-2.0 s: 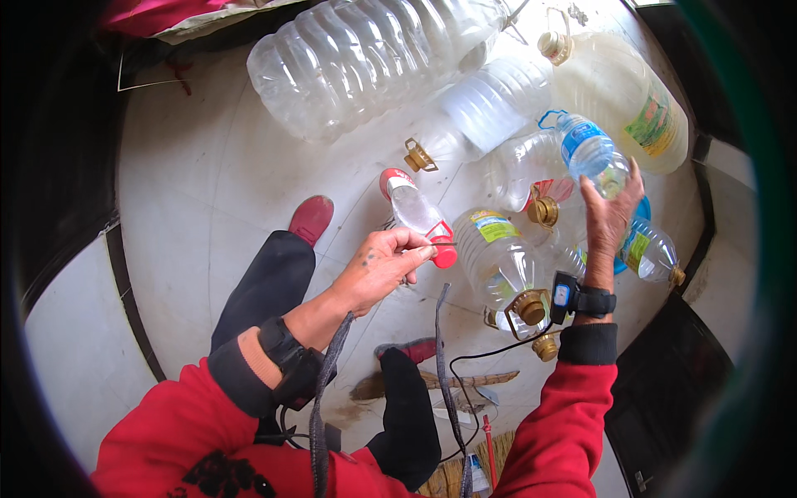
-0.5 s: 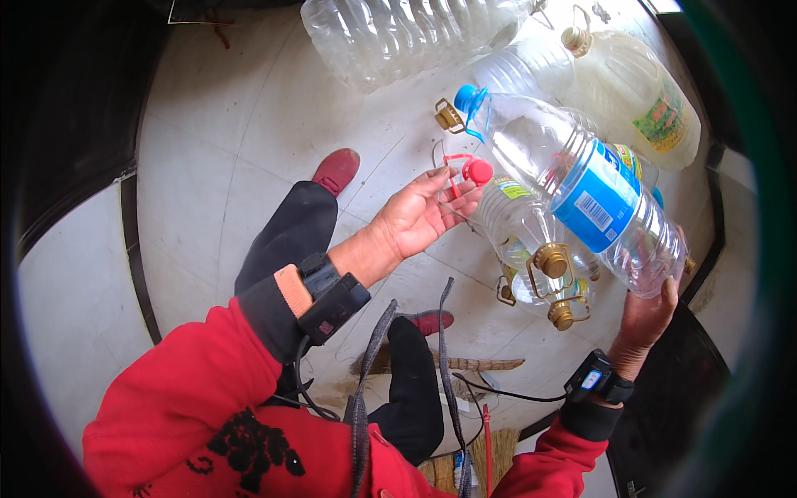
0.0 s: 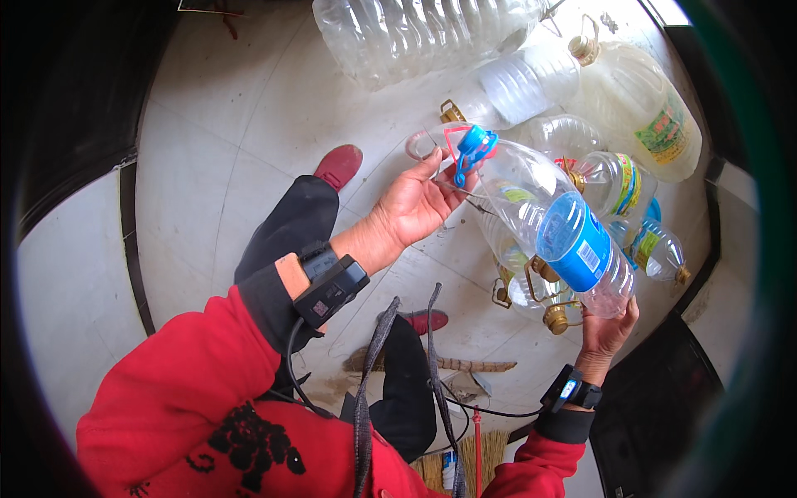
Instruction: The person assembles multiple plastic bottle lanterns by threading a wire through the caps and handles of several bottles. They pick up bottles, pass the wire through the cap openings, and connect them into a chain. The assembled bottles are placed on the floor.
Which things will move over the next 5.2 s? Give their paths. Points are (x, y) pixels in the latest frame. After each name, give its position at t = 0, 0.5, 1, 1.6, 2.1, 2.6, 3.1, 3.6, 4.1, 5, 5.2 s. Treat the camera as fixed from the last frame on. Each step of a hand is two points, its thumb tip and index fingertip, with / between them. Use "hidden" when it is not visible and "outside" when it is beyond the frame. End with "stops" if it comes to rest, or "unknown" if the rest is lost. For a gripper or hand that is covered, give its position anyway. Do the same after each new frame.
clear bottle with red cap and red label: (436, 146) (438, 138) (415, 123) (433, 120) (432, 134) (462, 123) (419, 149) (446, 148) (431, 136) (446, 131) (444, 135)
clear bottle with blue cap and blue label: (550, 222) (545, 174) (506, 143) (482, 180) (481, 205) (487, 202) (485, 184) (496, 156) (487, 165) (495, 172) (497, 172)
thin dark wire: (467, 199) (445, 211) (444, 171) (483, 222) (476, 240) (518, 184) (481, 212) (469, 206) (455, 218) (465, 206) (464, 207)
left hand: (440, 148)/(457, 149) (457, 150)/(466, 142) (444, 129)/(457, 123) (462, 164)/(463, 142) (469, 180)/(466, 150) (472, 181)/(475, 171) (472, 177)/(473, 177) (468, 166)/(474, 164) (461, 158)/(472, 160) (486, 185)/(482, 173) (480, 180)/(474, 171)
right hand: (636, 299)/(623, 266) (636, 236)/(631, 224) (451, 194)/(462, 173) (535, 186)/(527, 169) (485, 199)/(490, 196) (493, 186)/(507, 189) (561, 180)/(552, 180) (450, 235)/(459, 236) stops

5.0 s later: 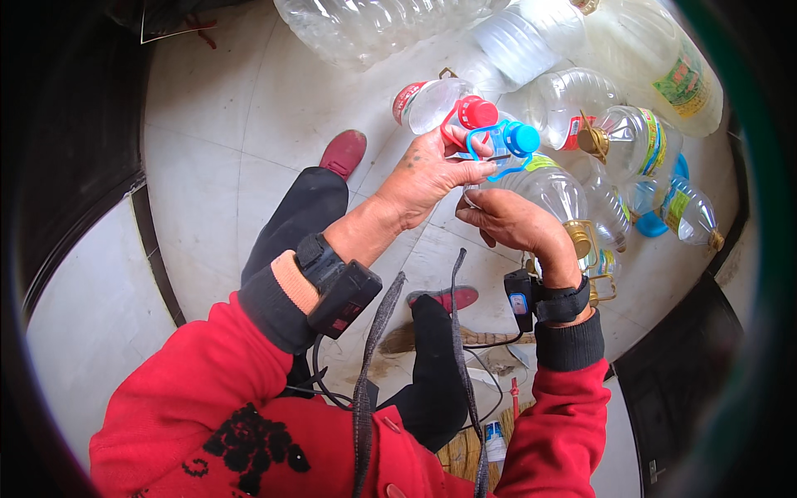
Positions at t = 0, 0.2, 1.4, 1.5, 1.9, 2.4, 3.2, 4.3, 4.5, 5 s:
clear bottle with red cap and red label: (436, 106) (435, 111) (424, 111) (420, 111) (423, 111) (426, 111) (431, 109) (419, 111) (421, 115) (443, 99)
clear bottle with blue cap and blue label: (498, 144) (501, 144) (475, 112) (469, 110) (470, 114) (476, 107) (482, 106) (481, 120) (478, 122) (502, 98)
thin dark wire: (471, 186) (470, 186) (465, 175) (466, 172) (453, 169) (443, 186) (449, 180) (461, 131) (459, 131) (495, 107)
left hand: (489, 161)/(484, 147) (482, 155)/(475, 146) (443, 119)/(441, 118) (442, 120)/(441, 119) (439, 127)/(441, 125) (438, 130)/(442, 125) (445, 133)/(443, 129) (451, 127)/(454, 131) (450, 126)/(452, 134) (476, 167)/(472, 174)
right hand: (463, 215)/(473, 222) (461, 217)/(468, 218) (466, 173)/(466, 174) (463, 179)/(463, 176) (456, 172)/(452, 173) (452, 148)/(448, 143) (465, 145)/(465, 138) (498, 119)/(487, 121) (499, 111)/(488, 117) (594, 76)/(580, 77)

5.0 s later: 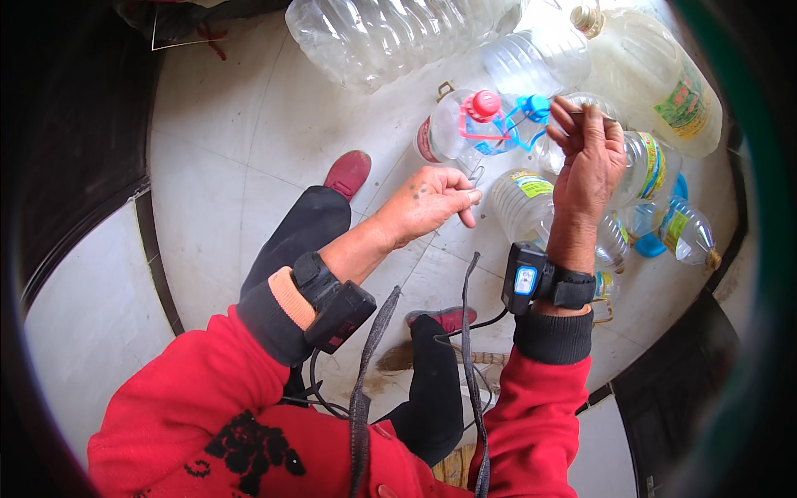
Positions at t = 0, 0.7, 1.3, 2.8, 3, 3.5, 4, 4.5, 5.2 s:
clear bottle with red cap and red label: (451, 128) (479, 117) (466, 135) (435, 132) (439, 129) (450, 124) hidden hidden hidden
clear bottle with blue cap and blue label: (508, 128) (532, 113) (507, 128) (478, 131) (479, 130) (487, 139) (475, 139) (476, 140) (469, 196)
thin dark wire: (501, 137) (520, 118) (505, 166) (493, 186) (488, 165) (501, 152) (489, 159) (493, 163) (460, 193)
gold-capped oil bottle with colorful striped label: (639, 167) (639, 167) (639, 167) (639, 167) (637, 165) (624, 152) (587, 135) (589, 141) (606, 149)
left hand: (481, 195)/(476, 202) (462, 187)/(465, 163) (485, 171)/(505, 183) (484, 186)/(488, 189) (482, 167)/(482, 175) (488, 155)/(489, 167) (481, 161)/(480, 172) (485, 163)/(483, 168) (475, 143)/(479, 156)
right hand: (597, 108)/(583, 108) (681, 117)/(668, 116) (539, 132)/(525, 142) (576, 175)/(584, 167) (583, 169)/(587, 166) (616, 147)/(611, 136) (536, 157)/(539, 138) (542, 157)/(537, 138) (499, 157)/(498, 155)

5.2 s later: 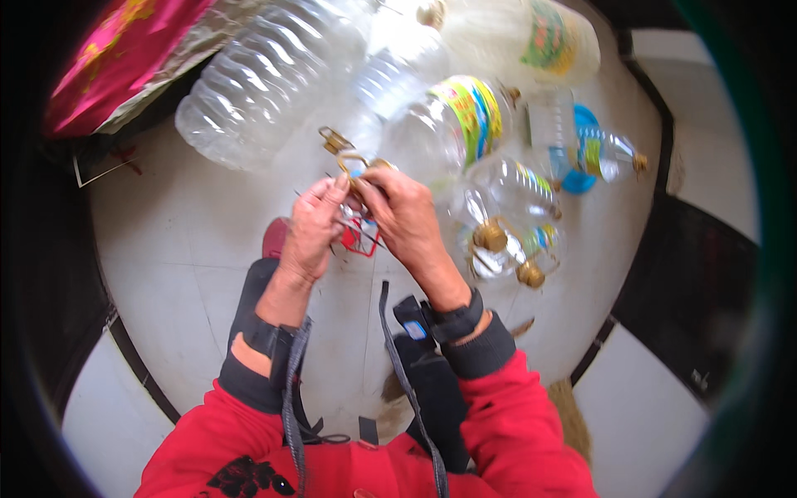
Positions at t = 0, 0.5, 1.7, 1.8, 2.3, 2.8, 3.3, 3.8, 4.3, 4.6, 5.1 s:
clear bottle with red cap and red label: hidden hidden (321, 164) (318, 163) (306, 181) (296, 181) (247, 259) (232, 206) (237, 210) (242, 218) (253, 236)
clear bottle with blue cap and blue label: (357, 224) (350, 203) (349, 177) (346, 179) (344, 175) (334, 175) (247, 232) (245, 178) (251, 180) (255, 184) (269, 199)
thin dark wire: (349, 225) (337, 234) (381, 203) (376, 200) (337, 185) (352, 194) (312, 169) (285, 159) (298, 158) (316, 159) (340, 173)
gold-capped oil bottle with colorful striped label: (442, 132) (428, 182) (332, 256) (328, 260) (326, 254) (310, 236) (260, 210) (248, 157) (263, 167) (277, 192) (300, 244)
large ribbed clear jug with gold cap: (389, 85) (389, 85) (389, 85) (389, 85) (389, 85) (389, 85) (389, 85) (389, 85) (394, 84) (370, 92) (350, 153)
left hand: (343, 180)/(353, 188) (338, 185)/(342, 180) (321, 187)/(326, 181) (324, 190)/(333, 181) (361, 209)/(376, 202) (349, 203)/(361, 209) (305, 181)/(318, 183) (276, 171)/(288, 172) (293, 167)/(304, 170) (312, 170)/(319, 172) (338, 187)/(345, 174)
right hand: (366, 183)/(366, 181) (370, 234)/(367, 232) (435, 204)/(425, 206) (431, 201)/(421, 203) (372, 200)/(373, 198) (399, 156)/(400, 150) (327, 188)/(325, 184) (352, 156)/(358, 150) (370, 139)/(368, 145) (396, 110)/(387, 120) (388, 148)/(376, 159)

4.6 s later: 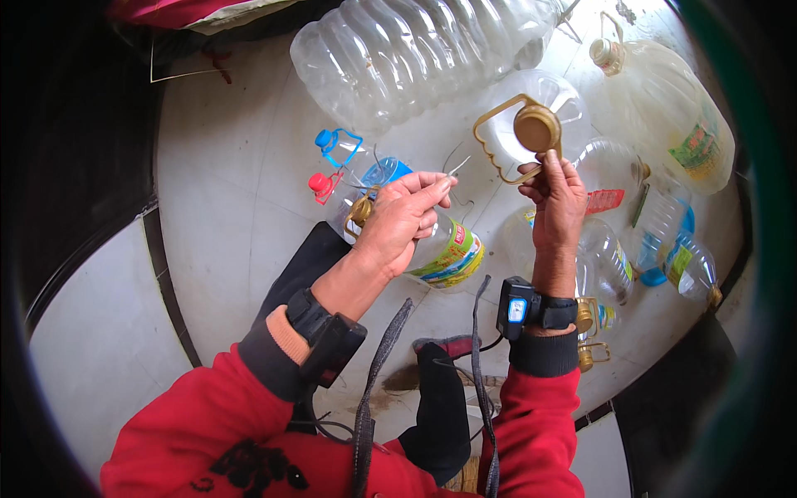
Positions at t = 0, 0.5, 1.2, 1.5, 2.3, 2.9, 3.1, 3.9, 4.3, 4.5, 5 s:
clear bottle with red cap and red label: (342, 199) (348, 224) (351, 231) (350, 229) (366, 220) hidden hidden (408, 158) (400, 155) (397, 157) (344, 200)
clear bottle with blue cap and blue label: (372, 167) (382, 191) (386, 197) (384, 195) (398, 173) (431, 168) (461, 183) (458, 130) (454, 132) (448, 134) (441, 154)
thin dark wire: (455, 171) (476, 200) (484, 213) (486, 218) (475, 194) (501, 199) (536, 211) (620, 201) (630, 204) (629, 207) (641, 313)
gold-capped oil bottle with colorful striped label: (436, 249) (437, 275) (435, 283) (434, 279) (444, 269) (455, 271) (460, 276) (479, 231) (477, 225) (473, 232) (456, 272)
large ribbed clear jug with gold cap: (533, 118) (489, 179) (473, 179) (471, 177) (487, 184) (507, 183) (532, 186) (550, 134) (552, 135) (551, 137) (563, 154)
left hand: (446, 182)/(451, 187) (467, 216)/(479, 204) (475, 223)/(486, 215) (473, 221)/(487, 215) (447, 196)/(447, 178) (437, 181)/(445, 184) (436, 176)/(452, 178) (425, 174)/(437, 165) (423, 169)/(438, 162) (432, 173)/(450, 168) (414, 221)/(456, 219)
right hand: (554, 155)/(538, 158) (531, 195)/(513, 198) (502, 223)/(511, 207) (509, 216)/(507, 213) (563, 203)/(560, 199) (629, 195)/(623, 191) (695, 195)/(689, 188) unknown

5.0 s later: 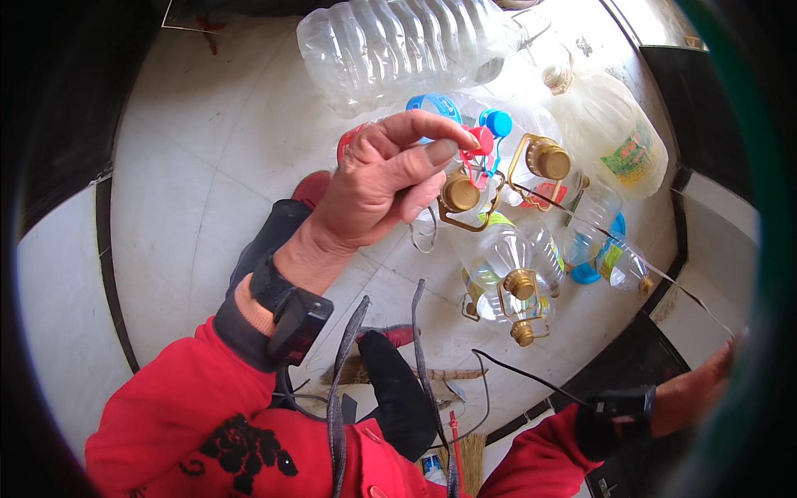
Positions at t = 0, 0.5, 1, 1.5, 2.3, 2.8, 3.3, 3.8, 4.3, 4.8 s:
clear bottle with red cap and red label: (367, 137) (420, 140) (405, 140) (446, 154) (439, 127) (441, 126) (443, 129) (442, 130) (438, 130) (419, 130)
clear bottle with blue cap and blue label: (448, 113) (447, 133) (455, 134) (487, 155) (478, 129) (479, 129) (477, 132) (478, 131) (475, 129) (467, 126)
thin dark wire: (585, 222) (536, 170) (459, 142) (496, 168) (471, 176) (467, 162) (471, 170) (471, 172) (473, 179) (482, 202)
gold-capped oil bottle with colorful striped label: (448, 199) (438, 203) (451, 226) (479, 206) (476, 187) (478, 185) (476, 186) (476, 189) (475, 187) (464, 176)
large ribbed clear jug with gold cap: (521, 134) (519, 148) (515, 128) (538, 156) (539, 129) (535, 130) (534, 134) (536, 134) (533, 134) (522, 131)
gold-capped oil bottle with green label: (502, 249) (502, 249) (502, 249) (502, 249) (502, 249) (502, 249) (502, 249) (533, 238) (534, 235) (527, 229)
left hand: (440, 141)/(465, 145) (397, 129)/(419, 123) (458, 180)/(476, 172) (475, 201)/(488, 198) (461, 179)/(463, 183) (460, 164)/(463, 171) (462, 170)/(465, 175) (461, 172)/(464, 177) (466, 183)/(469, 185) (475, 205)/(478, 205)

